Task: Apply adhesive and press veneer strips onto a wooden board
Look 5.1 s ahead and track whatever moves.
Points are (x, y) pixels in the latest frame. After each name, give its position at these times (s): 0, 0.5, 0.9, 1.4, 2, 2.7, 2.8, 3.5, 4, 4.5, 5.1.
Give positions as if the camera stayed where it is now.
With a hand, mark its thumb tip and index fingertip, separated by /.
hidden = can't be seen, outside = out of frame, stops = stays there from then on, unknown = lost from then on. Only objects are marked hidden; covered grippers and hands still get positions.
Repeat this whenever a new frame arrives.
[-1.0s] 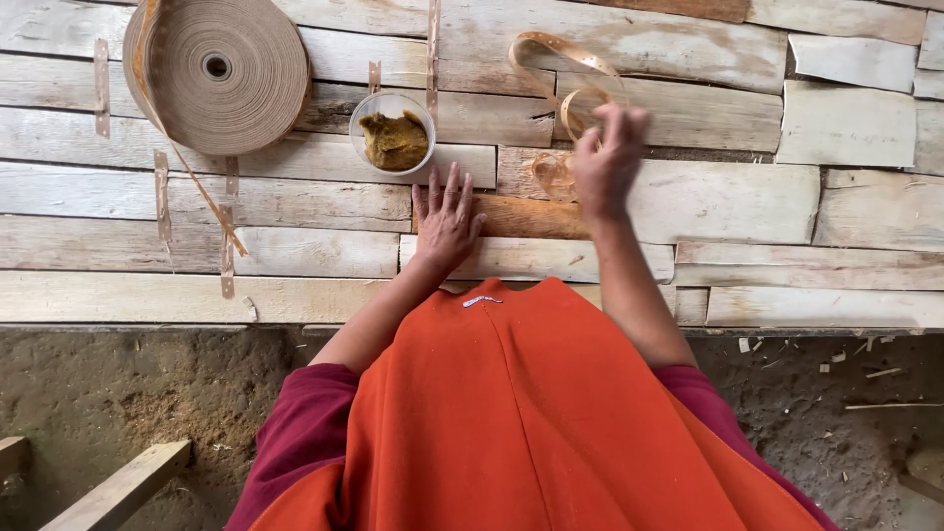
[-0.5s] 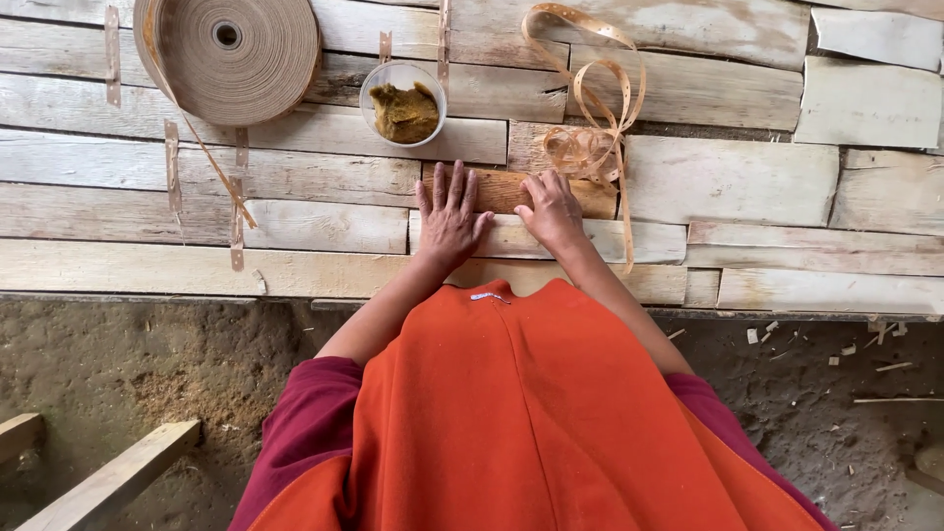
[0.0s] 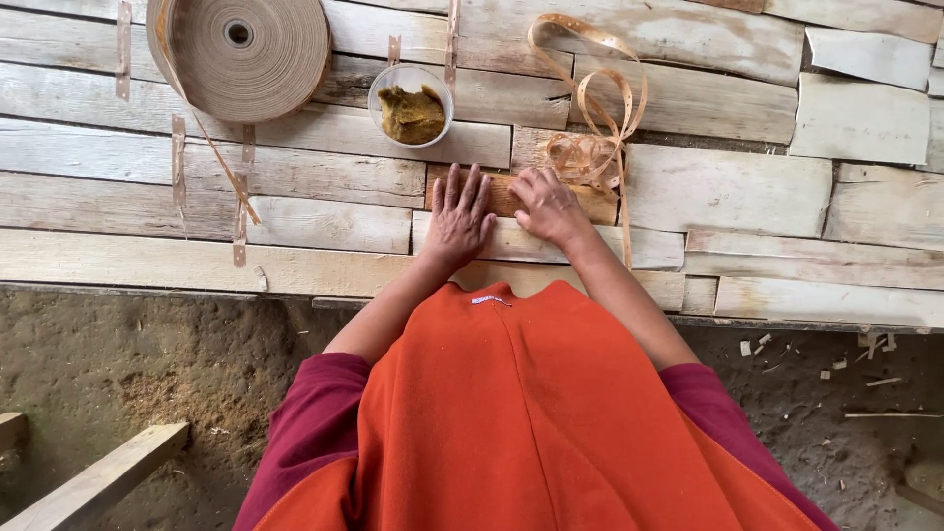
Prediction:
tangled strip of perforated brown tape: (596, 118) (596, 118) (596, 118) (614, 91) (611, 88) (598, 105) stops
left hand: (495, 218)/(489, 179) (496, 219)/(490, 178) (497, 214)/(503, 159) (513, 186)/(504, 142) (512, 188)/(508, 141) (507, 206)/(507, 168) (505, 214)/(502, 178) (503, 238)/(505, 202) (515, 217)/(507, 179) stops
right hand: (518, 218)/(517, 194) (520, 217)/(513, 197) (535, 188)/(532, 173) (571, 183)/(563, 151) (568, 182)/(560, 150) (558, 185)/(555, 170) (549, 207)/(549, 197) (538, 249)/(544, 225) (583, 213)/(601, 204) (594, 205)/(607, 197) (609, 190)/(628, 182)

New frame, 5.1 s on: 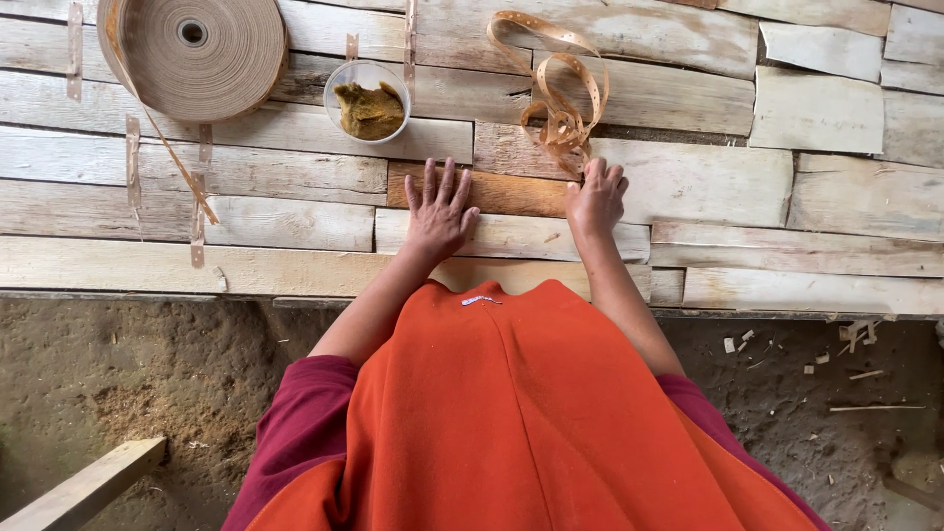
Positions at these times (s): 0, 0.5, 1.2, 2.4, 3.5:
tangled strip of perforated brown tape: (562, 103) (551, 86) (428, 76) (419, 72) (419, 72)
left hand: (478, 209)/(469, 174) (518, 174)/(515, 168) (494, 130)/(455, 124) (575, 173)/(572, 176) (580, 177)/(574, 180)
right hand: (571, 186)/(589, 177) (572, 132)/(577, 131) (585, 185)/(590, 177) (641, 207)/(656, 183) (642, 207)/(656, 184)

